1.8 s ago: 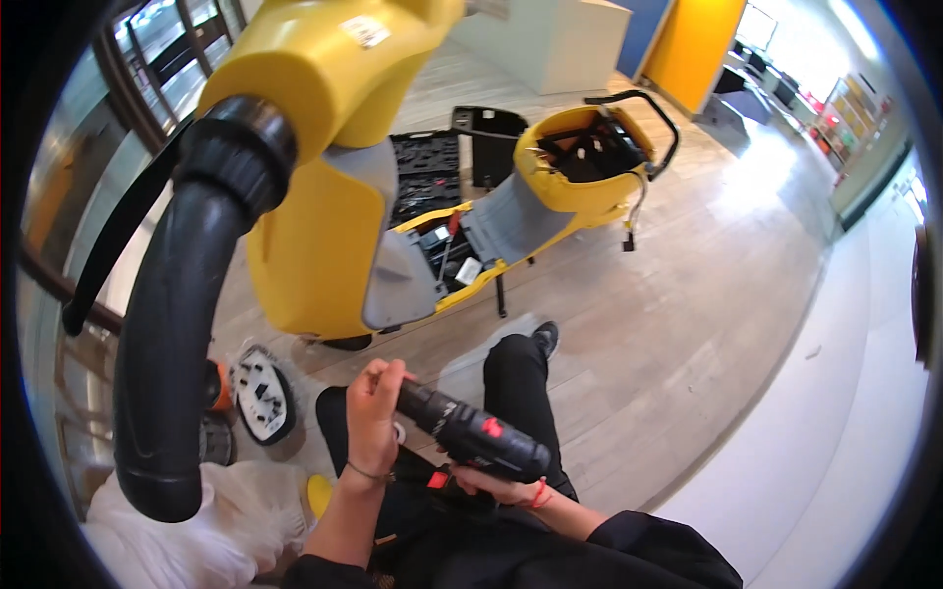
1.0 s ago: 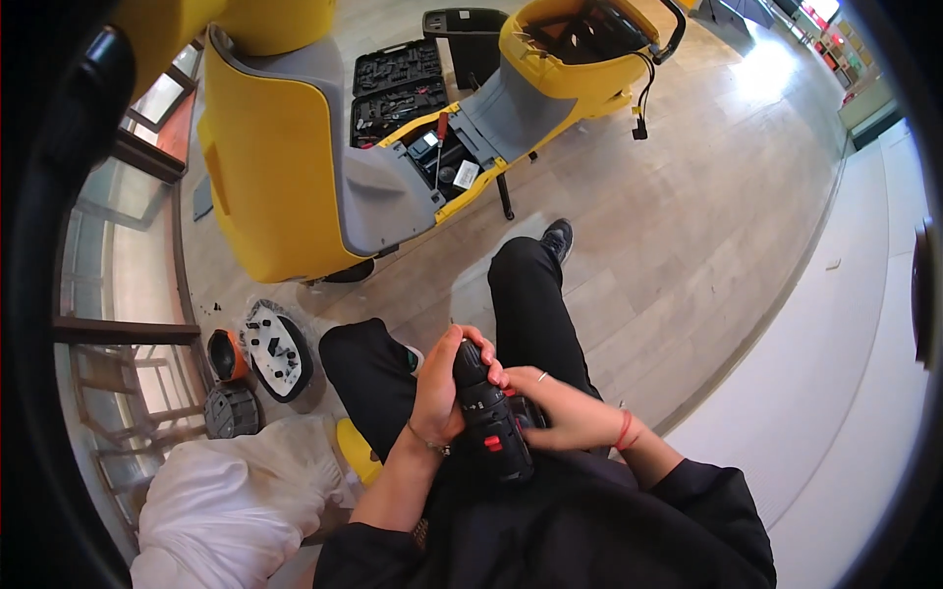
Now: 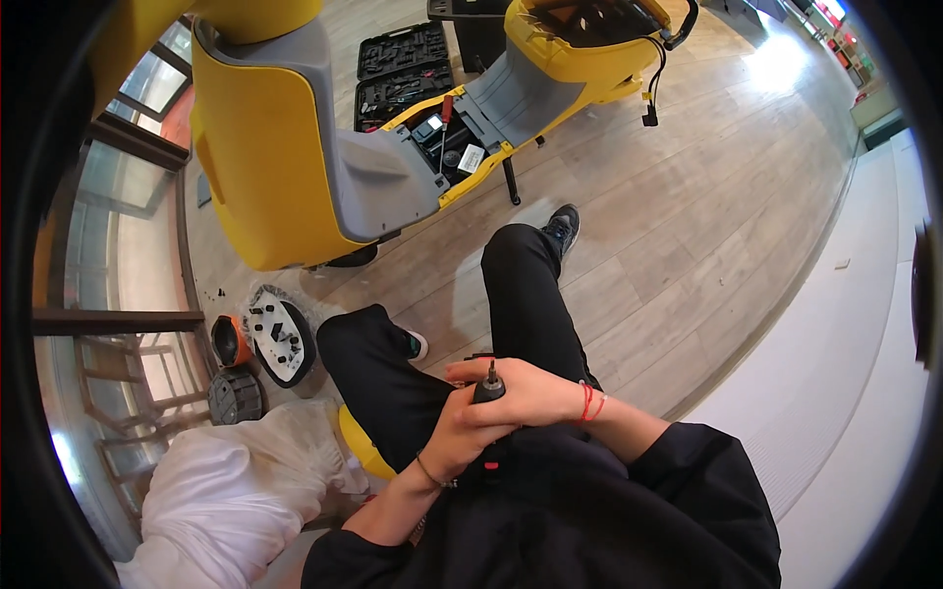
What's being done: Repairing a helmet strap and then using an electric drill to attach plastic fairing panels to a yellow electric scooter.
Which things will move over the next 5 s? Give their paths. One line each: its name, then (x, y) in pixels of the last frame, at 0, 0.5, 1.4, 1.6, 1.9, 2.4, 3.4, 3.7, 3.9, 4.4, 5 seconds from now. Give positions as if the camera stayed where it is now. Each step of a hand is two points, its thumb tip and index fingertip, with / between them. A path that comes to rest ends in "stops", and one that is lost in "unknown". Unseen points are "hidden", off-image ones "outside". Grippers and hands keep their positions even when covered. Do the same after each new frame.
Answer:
black and red cordless drill: (491, 424) (498, 461) (458, 428) (468, 421) (461, 431) (540, 358) (633, 323) (628, 327) (626, 333) (619, 340) (615, 346)
dark metal screwdriver bit: (492, 368) (491, 453) (424, 398) (446, 403) hidden hidden hidden hidden hidden hidden hidden
left hand: (515, 425)/(515, 401) (509, 506)/(522, 481) (481, 452)/(477, 435) (486, 439)/(479, 411) (491, 445)/(486, 417) (529, 341)/(529, 333) (649, 300)/(638, 298) (533, 321)/(536, 316) (433, 326)/(438, 322) (405, 366)/(415, 382) (391, 385)/(404, 392)
right hand: (464, 415)/(451, 387) (495, 495)/(429, 463) (463, 378)/(452, 334) (443, 433)/(426, 401) (475, 353)/(439, 370) (558, 393)/(558, 344) (618, 350)/(637, 342) (620, 336)/(631, 345) (616, 338)/(628, 348) (604, 351)/(620, 360) (619, 353)/(630, 364)

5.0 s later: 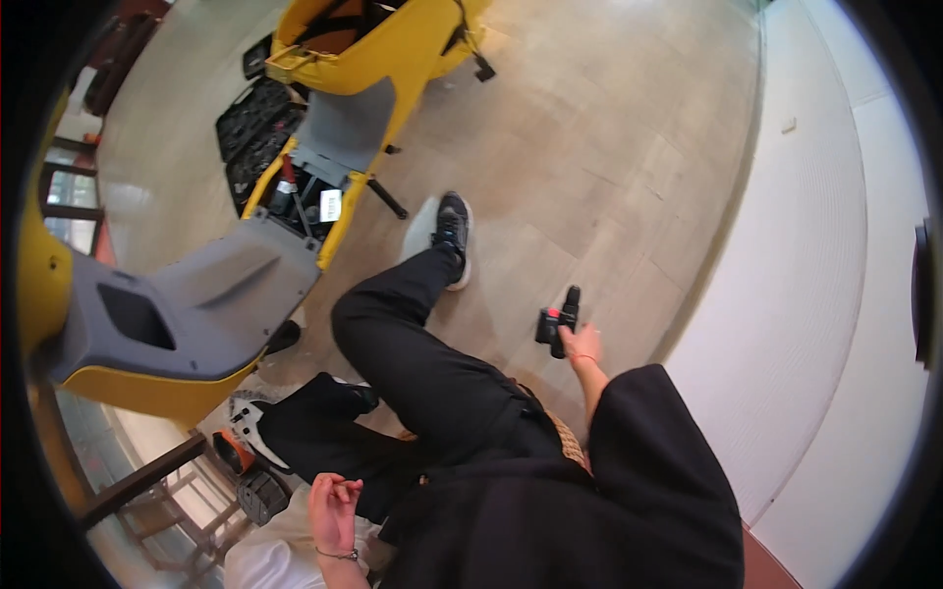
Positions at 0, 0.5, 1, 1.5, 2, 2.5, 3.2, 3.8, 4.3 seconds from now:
left hand: (326, 478)/(339, 480) (201, 488)/(199, 480) unknown
right hand: (565, 327)/(584, 331) (392, 314)/(379, 291) (79, 425)/(68, 422) unknown

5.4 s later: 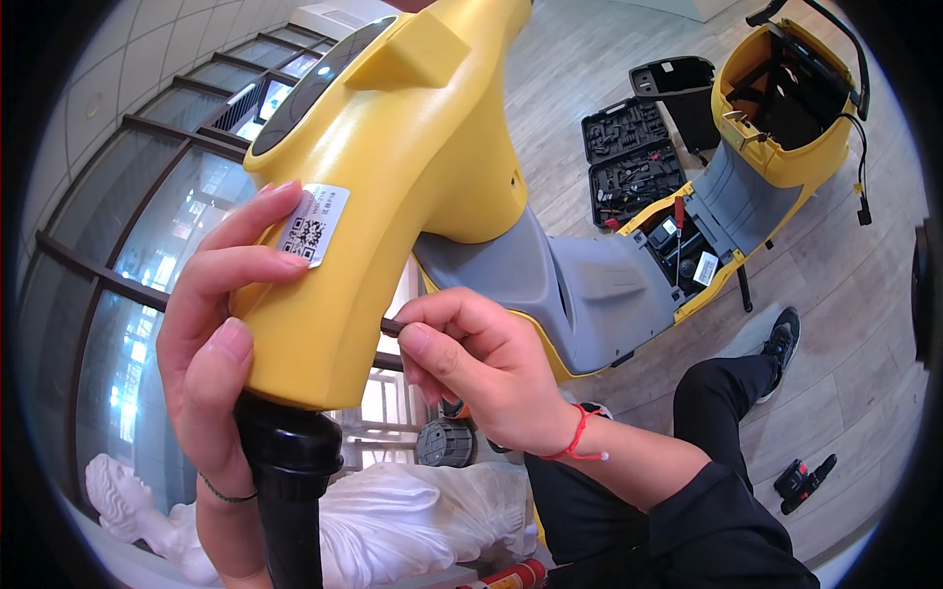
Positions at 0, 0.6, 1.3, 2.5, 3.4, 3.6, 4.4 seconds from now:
right hand: (411, 337)/(393, 328) (406, 337)/(391, 327) (408, 339)/(389, 330) (408, 324)/(387, 348) (412, 348)/(390, 326) (416, 341)/(396, 323) (408, 341)/(391, 334)

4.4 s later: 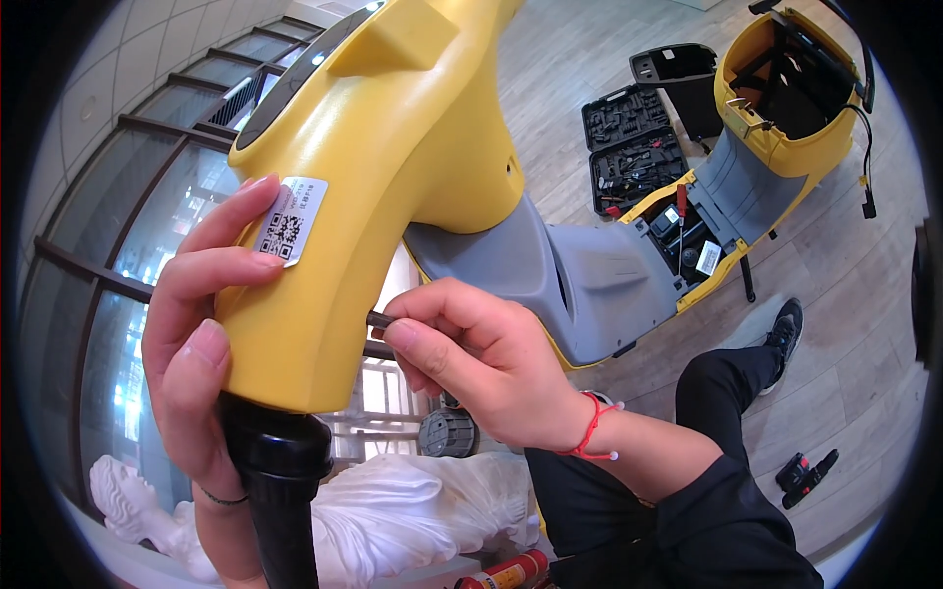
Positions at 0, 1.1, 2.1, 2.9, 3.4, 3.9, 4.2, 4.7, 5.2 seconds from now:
left hand: (195, 336)/(262, 254) (190, 339)/(267, 265) (198, 349)/(274, 268) (209, 350)/(279, 258) unknown
right hand: (399, 338)/(382, 331) (402, 334)/(377, 331) (409, 329)/(382, 326) (404, 331)/(387, 324) (410, 291)/(379, 344) (416, 308)/(383, 325) (404, 337)/(386, 327) (402, 328)/(390, 331) (400, 340)/(386, 336)

